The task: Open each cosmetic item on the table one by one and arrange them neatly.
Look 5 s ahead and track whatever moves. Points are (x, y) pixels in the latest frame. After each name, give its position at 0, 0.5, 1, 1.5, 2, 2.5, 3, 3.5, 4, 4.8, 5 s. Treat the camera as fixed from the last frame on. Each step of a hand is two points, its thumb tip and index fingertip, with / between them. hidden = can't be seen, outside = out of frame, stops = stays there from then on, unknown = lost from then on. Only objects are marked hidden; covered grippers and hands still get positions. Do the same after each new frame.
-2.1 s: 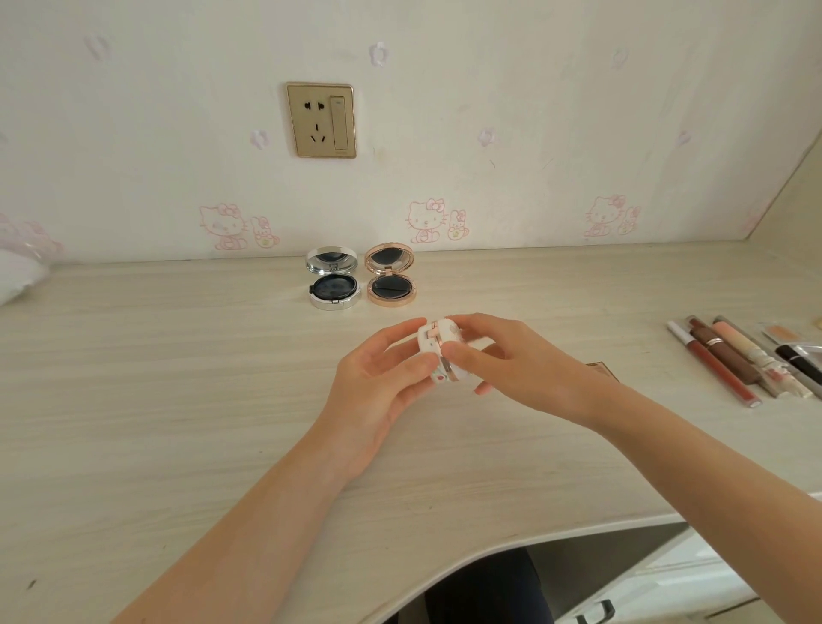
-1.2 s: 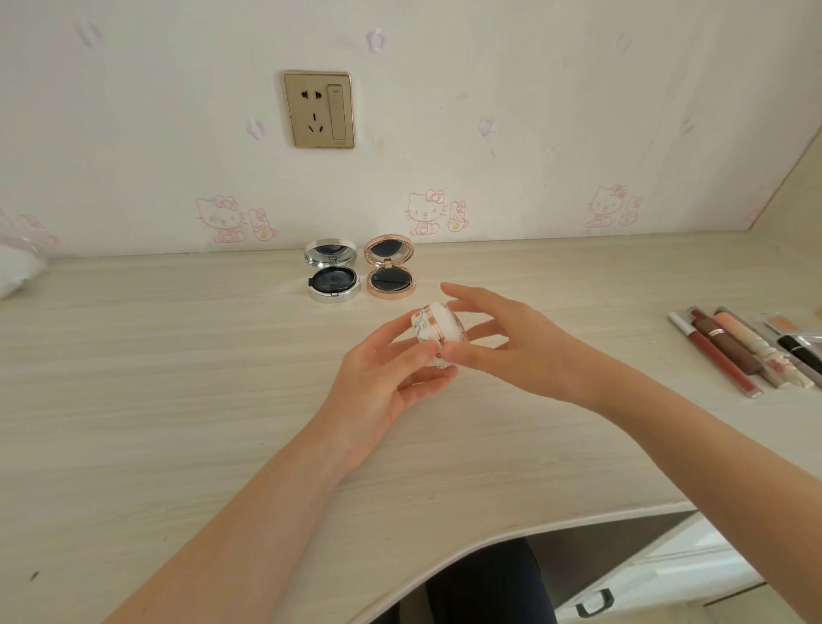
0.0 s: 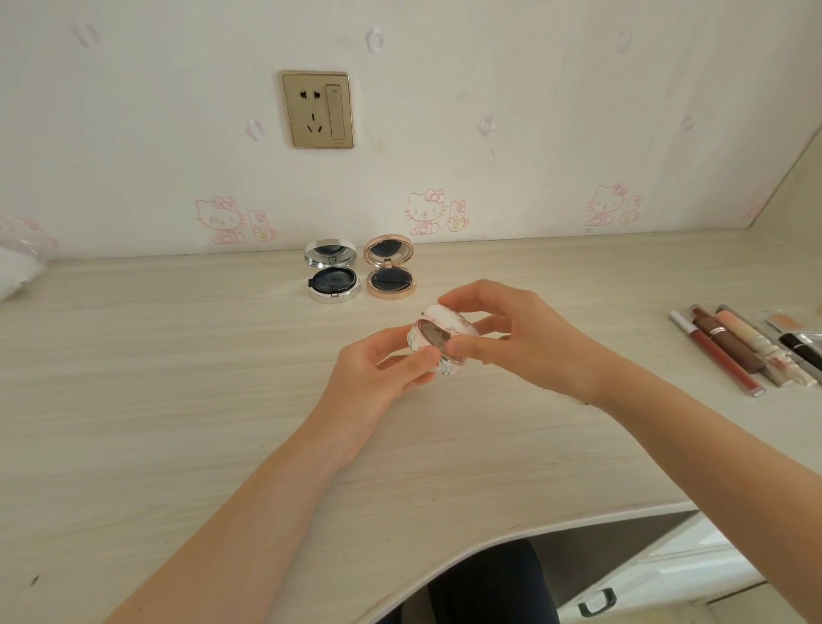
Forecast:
white round floral compact: (441, 336) (446, 367) (444, 362) (446, 362) (448, 359) (458, 318) (463, 278) (458, 270) stops
brown four-shade eyeshadow palette: (592, 385) (592, 385) (592, 385) (592, 385) (592, 385) (592, 385) (592, 385) (592, 385) (592, 385) (576, 377) (575, 375)
left hand: (439, 350)/(441, 330) (450, 394)/(416, 324) (453, 394)/(420, 366) (454, 390)/(435, 363) (454, 383)/(444, 357) (462, 328)/(448, 321) (467, 286)/(450, 287) (459, 275)/(443, 283) (460, 296)/(456, 283) (593, 366)/(562, 350) (589, 371)/(560, 350)
right hand: (447, 343)/(440, 300) (442, 356)/(434, 328) (449, 324)/(432, 315) (449, 334)/(433, 310) (456, 386)/(466, 330) (465, 338)/(465, 327) (469, 296)/(473, 286) (460, 285)/(471, 275) (538, 289)/(538, 268) (615, 367)/(614, 381) (609, 366)/(601, 369)

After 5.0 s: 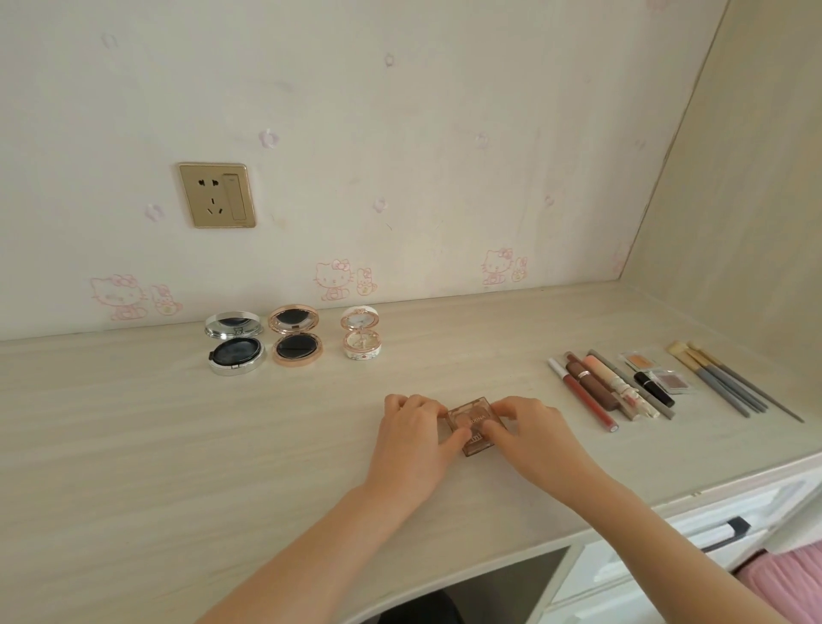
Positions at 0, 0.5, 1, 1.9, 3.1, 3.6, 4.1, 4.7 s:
brown four-shade eyeshadow palette: (474, 426) (452, 417) (360, 430) (293, 422) (287, 426) (305, 426) stops
left hand: (470, 424)/(449, 405) (431, 418)/(429, 391) (331, 433)/(331, 410) (251, 414)/(273, 410) (252, 416)/(271, 399) (282, 455)/(275, 431) (284, 458)/(277, 444) (284, 457)/(276, 444)
right hand: (486, 417)/(484, 420) (463, 412)/(460, 388) (366, 429)/(363, 396) (259, 454)/(263, 394) (277, 399)/(257, 390) (296, 384)/(284, 384) (295, 388)/(279, 390) (325, 415)/(320, 388)

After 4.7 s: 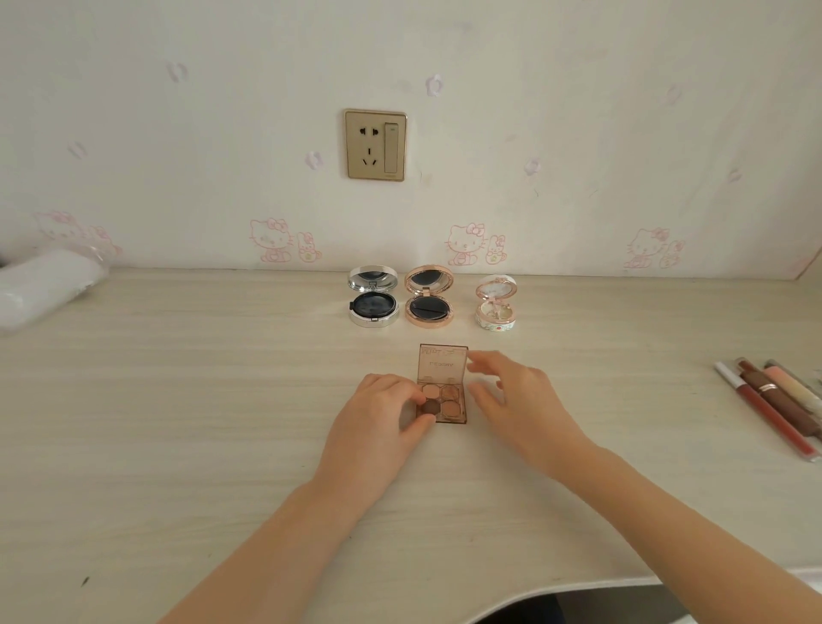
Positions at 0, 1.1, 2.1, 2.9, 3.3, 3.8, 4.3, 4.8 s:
brown four-shade eyeshadow palette: (442, 390) (375, 351) (371, 342) stops
left hand: (433, 415)/(425, 402) (353, 369)/(358, 358) (347, 367)/(358, 343) (649, 393)/(657, 371) (788, 379)/(789, 376) outside/(796, 361) outside outside
right hand: (472, 382)/(465, 353) (394, 365)/(391, 346) (402, 353)/(397, 322) (743, 417)/(732, 382) outside outside outside outside

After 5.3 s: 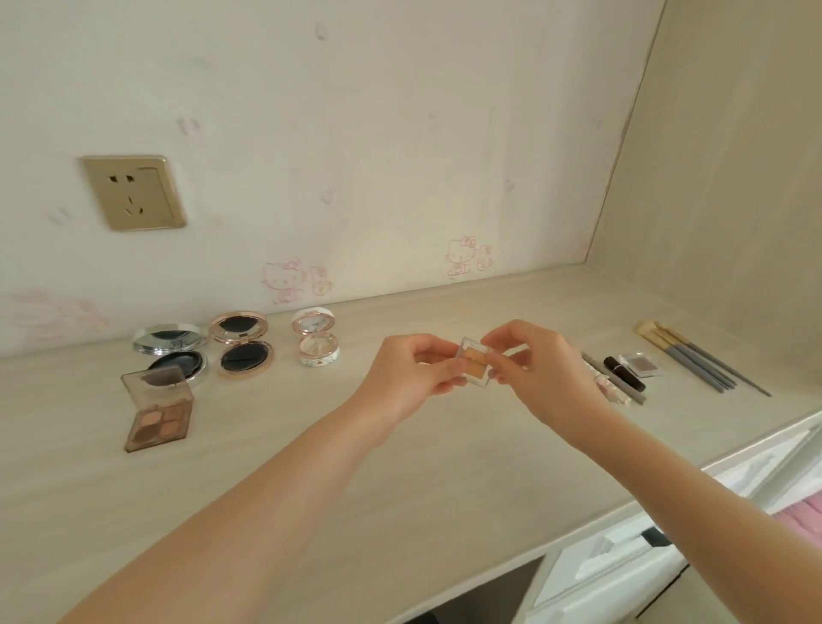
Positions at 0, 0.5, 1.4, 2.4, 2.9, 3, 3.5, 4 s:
orange single eyeshadow in clear case: (475, 363) (318, 418) (228, 441) (216, 445) (244, 453) stops
left hand: (463, 366)/(463, 359) (314, 424)/(311, 415) (204, 426)/(238, 417) (205, 434)/(234, 417) (233, 444)/(227, 423) (238, 449)/(230, 419) (248, 468)/(247, 446) (248, 466)/(247, 447)
right hand: (482, 349)/(482, 351) (331, 407)/(324, 396) (221, 468)/(228, 414) (232, 436)/(198, 423) (258, 407)/(238, 410) (257, 408)/(237, 413) (243, 422)/(233, 422) (255, 423)/(235, 426)

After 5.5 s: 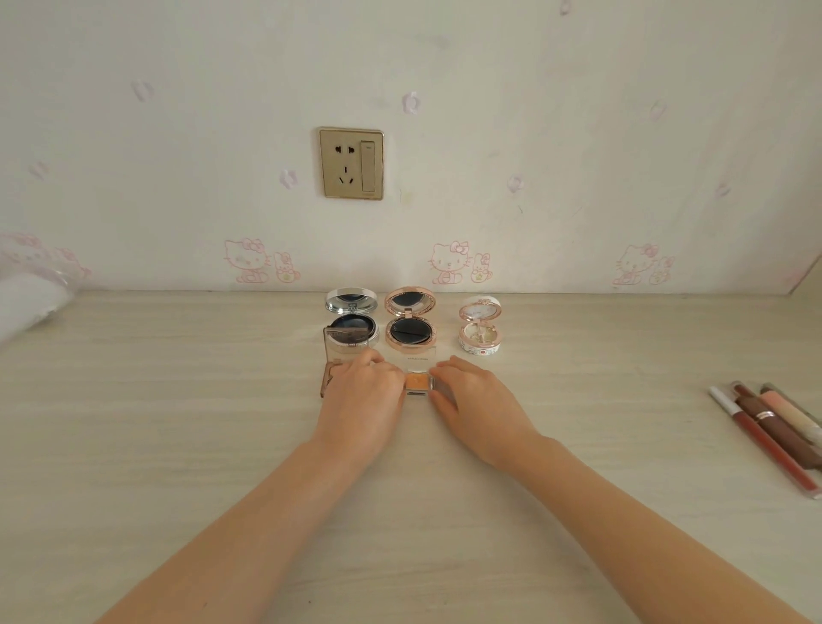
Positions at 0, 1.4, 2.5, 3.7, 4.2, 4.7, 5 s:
mauve single eyeshadow in clear case: hidden outside outside outside (769, 434) (602, 426) (519, 448)
left hand: (401, 378)/(406, 378) (591, 434)/(598, 420) outside outside (713, 414)/(712, 403) (569, 414)/(557, 405) (497, 425)/(499, 417)
right hand: (435, 386)/(432, 381) (673, 437)/(663, 403) outside outside (746, 452)/(743, 401) (576, 439)/(588, 401) (512, 455)/(526, 394)

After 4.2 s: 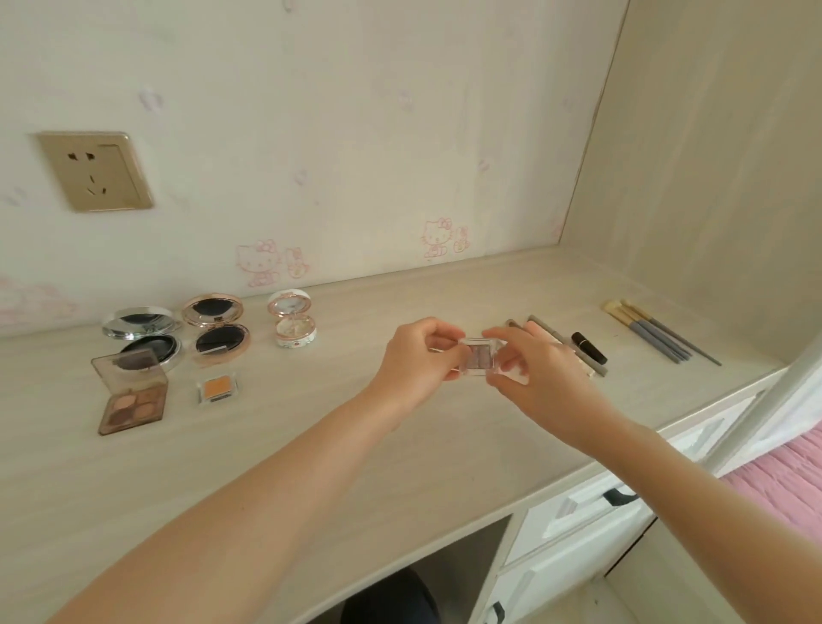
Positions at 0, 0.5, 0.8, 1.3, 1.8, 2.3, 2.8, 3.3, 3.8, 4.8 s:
mauve single eyeshadow in clear case: (479, 356) (338, 386) (265, 428) (199, 430) (191, 437) (186, 434) (197, 433) (184, 439) (180, 441) (203, 440)
left hand: (464, 351)/(463, 342) (344, 383)/(339, 377) (278, 411)/(283, 403) (225, 407)/(252, 405) (219, 411)/(250, 412) (220, 419)/(240, 397) (217, 411)/(252, 402) (225, 427)/(247, 405) (217, 412)/(240, 404) (225, 421)/(244, 404)
right hand: (489, 375)/(481, 335) (345, 403)/(360, 367) (294, 436)/(306, 375) (234, 445)/(249, 392) (235, 453)/(233, 402) (225, 443)/(251, 374) (235, 448)/(226, 400) (218, 458)/(217, 403) (223, 453)/(215, 401) (275, 406)/(247, 386)

